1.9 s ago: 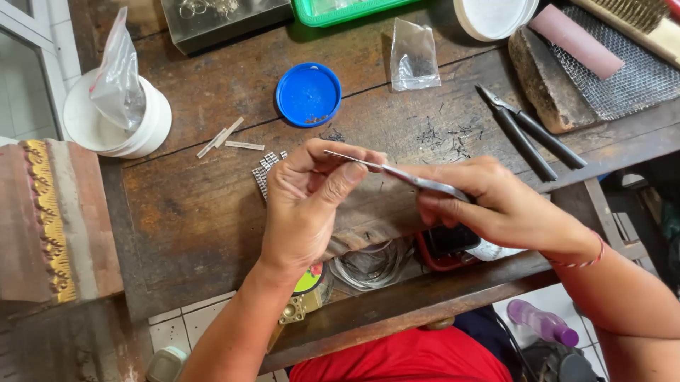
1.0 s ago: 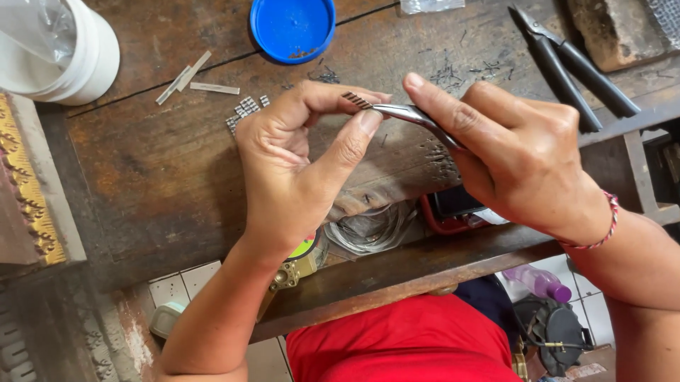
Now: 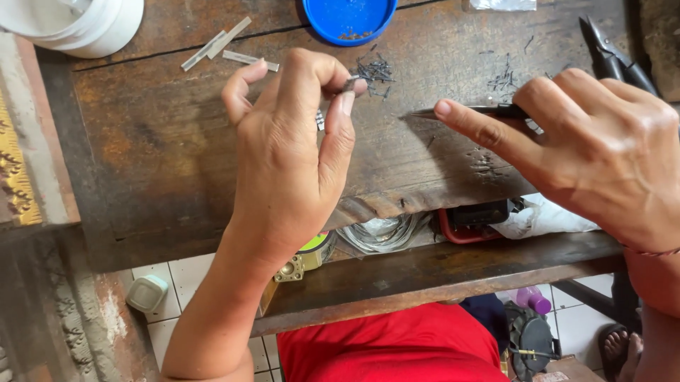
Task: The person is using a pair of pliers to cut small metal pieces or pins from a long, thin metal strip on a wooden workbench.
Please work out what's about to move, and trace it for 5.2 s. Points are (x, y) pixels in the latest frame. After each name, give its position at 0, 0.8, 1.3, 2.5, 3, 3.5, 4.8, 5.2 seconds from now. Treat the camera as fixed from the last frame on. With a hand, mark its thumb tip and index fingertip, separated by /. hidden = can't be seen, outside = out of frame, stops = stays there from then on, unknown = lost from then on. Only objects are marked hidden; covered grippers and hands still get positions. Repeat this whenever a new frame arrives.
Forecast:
needle-nose pliers with steel jaws: (501, 110) (493, 127) (482, 126) (479, 126) (487, 128) (484, 129) (490, 122) (492, 121)
thin metal strip with dark pins: (350, 84) (402, 118) (372, 94) (401, 121) stops
left hand: (335, 98)/(344, 97) (393, 120)/(401, 116) (361, 101)/(367, 104) (384, 120)/(395, 121) (395, 121)/(400, 118) (394, 123)/(401, 121) (392, 118)/(404, 110) (389, 115)/(404, 107)
right hand: (527, 93)/(434, 99) (517, 111)/(430, 111) (501, 127)/(424, 113) (512, 130)/(428, 112) (509, 117)/(423, 106) (503, 123)/(425, 110) (508, 115)/(428, 99) (514, 114)/(433, 96)

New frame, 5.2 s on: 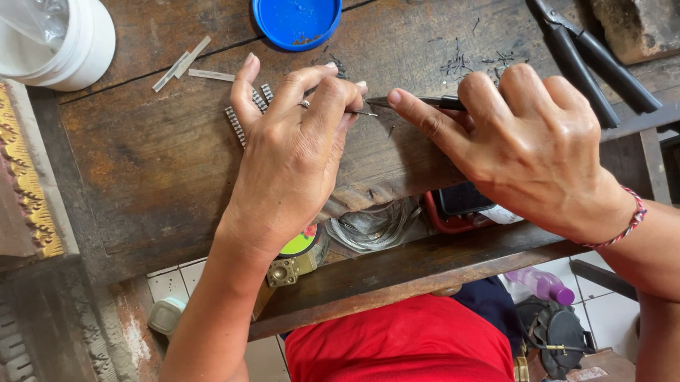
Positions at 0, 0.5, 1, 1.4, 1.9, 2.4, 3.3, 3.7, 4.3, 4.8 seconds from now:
needle-nose pliers with steel jaws: (446, 103) (442, 104) (470, 117) (470, 135) (467, 134) (466, 139) (462, 132) (461, 131) (463, 128) (445, 131)
thin metal strip with dark pins: (361, 112) (367, 112) (339, 85) (353, 89) (359, 99) (361, 111) (364, 111) (365, 109) (376, 75) (365, 87)
left hand: (348, 110)/(358, 99) (353, 109)/(363, 97) (352, 101)/(348, 97) (373, 107)/(369, 104) (381, 114)/(377, 105) (383, 121)/(383, 111) (377, 126)/(374, 120) (384, 129)/(375, 127) (386, 113)/(387, 103) (373, 117)/(367, 120)
right hand: (467, 94)/(386, 86) (447, 100)/(386, 87) (457, 118)/(429, 81) (450, 134)/(419, 97) (447, 131)/(421, 94) (450, 142)/(415, 106) (470, 113)/(421, 101) (468, 120)/(419, 104) (455, 120)/(424, 84) (460, 116)/(420, 93)

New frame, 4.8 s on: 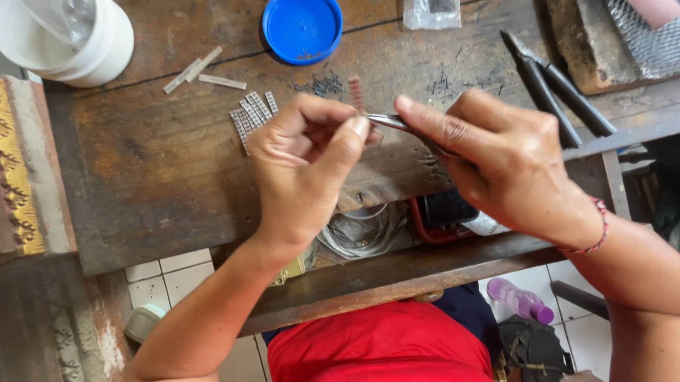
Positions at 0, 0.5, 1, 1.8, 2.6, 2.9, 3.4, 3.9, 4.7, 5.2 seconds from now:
needle-nose pliers with steel jaws: (427, 140) (460, 110) (455, 117) (478, 134) (445, 222) (446, 220) (440, 212) (440, 208) (433, 202) (447, 198)
thin metal strip with dark pins: (357, 95) (292, 93) (299, 88) (347, 108) (395, 155) (396, 155) (387, 144) (386, 140) (386, 137) (351, 121)
left hand: (363, 122)/(357, 125) (283, 110)/(279, 105) (288, 105)/(288, 102) (352, 136)/(347, 137) (388, 175)/(388, 174) (386, 177)/(388, 173) (382, 164)/(380, 161) (383, 166)/(385, 161) (381, 155)/(379, 152) (361, 145)/(355, 150)
right hand: (441, 128)/(405, 105) (498, 95)/(412, 105) (483, 98)/(399, 113) (458, 168)/(449, 153) (453, 224)/(419, 227) (452, 220)/(418, 227) (447, 213)/(414, 222) (445, 208)/(418, 218) (437, 203)/(411, 211) (424, 205)/(408, 173)

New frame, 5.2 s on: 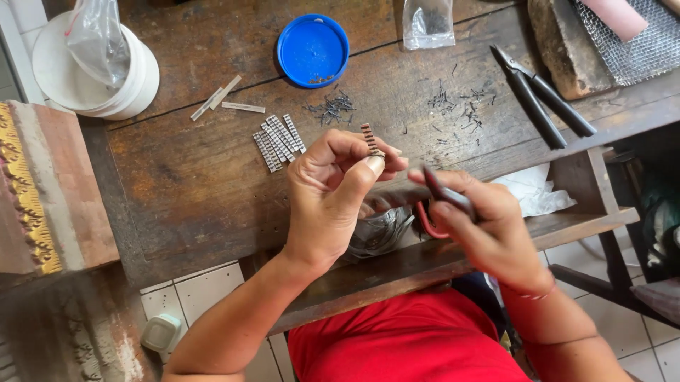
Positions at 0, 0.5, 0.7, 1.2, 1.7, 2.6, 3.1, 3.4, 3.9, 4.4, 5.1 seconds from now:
needle-nose pliers with steel jaws: (453, 198) (421, 184) (419, 183) (422, 181) (427, 180) (435, 186) (428, 188) (442, 200) (436, 183) (435, 188) (437, 189)
thin metal strip with dark pins: (370, 140) (373, 143) (372, 142) (381, 142) (384, 142) (393, 131) (378, 137) (389, 147) (390, 138) (395, 142) (395, 144)
left hand: (379, 160)/(374, 165) (380, 162)/(375, 167) (380, 163)/(375, 165) (384, 159)/(380, 160) (387, 161)/(382, 161) (391, 153)/(392, 147) (384, 156)/(384, 152) (396, 170)/(397, 167) (393, 159)/(391, 156) (396, 163)/(394, 157) (395, 164)/(393, 159)
right hand: (433, 206)/(417, 178) (434, 182)/(423, 151) (425, 187)/(419, 151) (449, 184)/(421, 153) (444, 180)/(420, 147) (433, 190)/(420, 148) (433, 188)/(416, 145) (427, 210)/(400, 176) (442, 188)/(431, 143) (435, 191)/(427, 149) (433, 189)/(430, 148)

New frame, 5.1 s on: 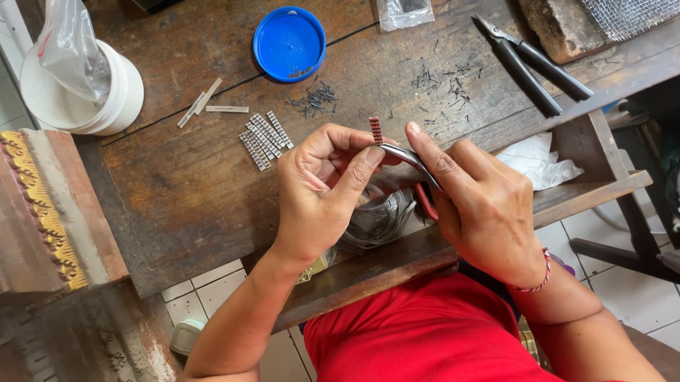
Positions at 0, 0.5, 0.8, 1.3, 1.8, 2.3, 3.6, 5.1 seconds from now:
needle-nose pliers with steel jaws: (426, 173) (432, 173) (432, 170) (475, 138) (421, 167) (423, 168) (491, 91) (406, 113)
thin metal strip with dark pins: (376, 132) (381, 123) (378, 123) (367, 158) (363, 168) (366, 167) (382, 167) (345, 92)
left hand: (378, 152)/(376, 147) (385, 153)/(383, 146) (376, 150)/(376, 145) (341, 166)/(345, 147) (354, 182)/(346, 180) (351, 176)/(355, 175) (363, 175)/(356, 176) (327, 113)/(321, 109)
right hand: (424, 174)/(414, 132) (427, 173)/(408, 132) (452, 179)/(414, 129) (477, 152)/(455, 121) (416, 165)/(382, 154) (408, 168)/(380, 154) (441, 96)/(431, 68) (429, 99)/(360, 112)

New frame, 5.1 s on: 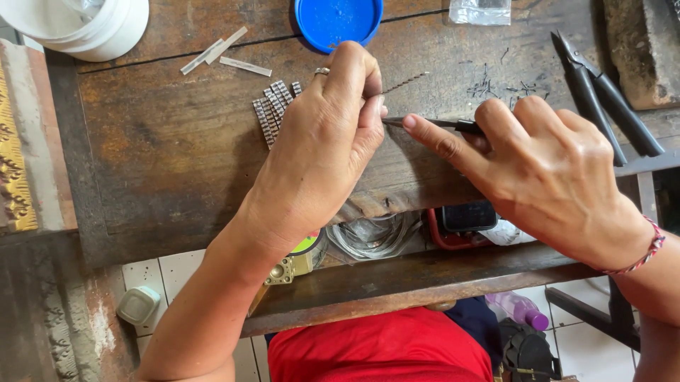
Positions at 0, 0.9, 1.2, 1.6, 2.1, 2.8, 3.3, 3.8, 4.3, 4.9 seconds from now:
needle-nose pliers with steel jaws: (459, 126) (454, 127) (451, 131) (445, 130) (446, 131) (447, 123) (507, 99) (453, 95) (443, 83) (445, 92)
thin metal strip with dark pins: (404, 83) (353, 38) (352, 38) (352, 37) (350, 37) (350, 35) (349, 35) (323, 25) stops
left hand: (373, 103)/(370, 97) (321, 72)/(320, 71) (321, 76)/(317, 71) (321, 75)/(317, 74) (321, 75)/(313, 73) (320, 74)/(314, 71) (321, 68)/(313, 69) (300, 54)/(299, 55) (296, 52)/(297, 52) (300, 49)/(299, 55)
right hand: (489, 116)/(405, 112) (503, 123)/(403, 117) (499, 124)/(397, 120) (482, 120)/(394, 119) (489, 124)/(396, 119) (488, 111)/(395, 111) (492, 144)/(464, 64) (414, 111)/(390, 99) (418, 98)/(388, 98) (421, 98)/(391, 100)

